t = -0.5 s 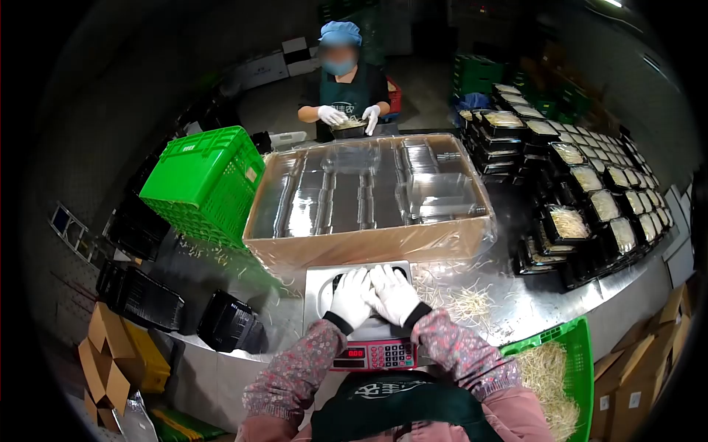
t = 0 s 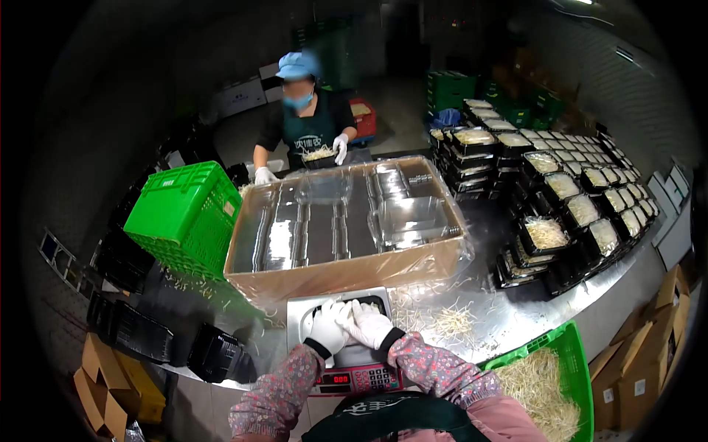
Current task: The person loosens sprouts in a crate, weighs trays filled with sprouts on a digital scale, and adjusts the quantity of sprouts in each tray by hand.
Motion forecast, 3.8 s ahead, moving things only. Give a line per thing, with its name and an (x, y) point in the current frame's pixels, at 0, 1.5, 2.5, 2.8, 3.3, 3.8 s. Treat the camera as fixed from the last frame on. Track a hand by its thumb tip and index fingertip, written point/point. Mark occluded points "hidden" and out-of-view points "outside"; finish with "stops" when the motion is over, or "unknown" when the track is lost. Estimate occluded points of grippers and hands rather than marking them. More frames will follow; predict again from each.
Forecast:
clear plastic lid: hidden (323, 279) (386, 265) (344, 325) (317, 273) (317, 273)
left hand: (351, 325)/(349, 307) (293, 273)/(290, 259) (326, 313)/(328, 298) (301, 314)/(305, 300) (309, 306)/(320, 296) (272, 307)/(281, 299)
right hand: (340, 323)/(354, 304) (364, 297)/(352, 286) (430, 272)/(426, 262) (385, 302)/(380, 286) (341, 340)/(347, 308) (384, 301)/(386, 273)

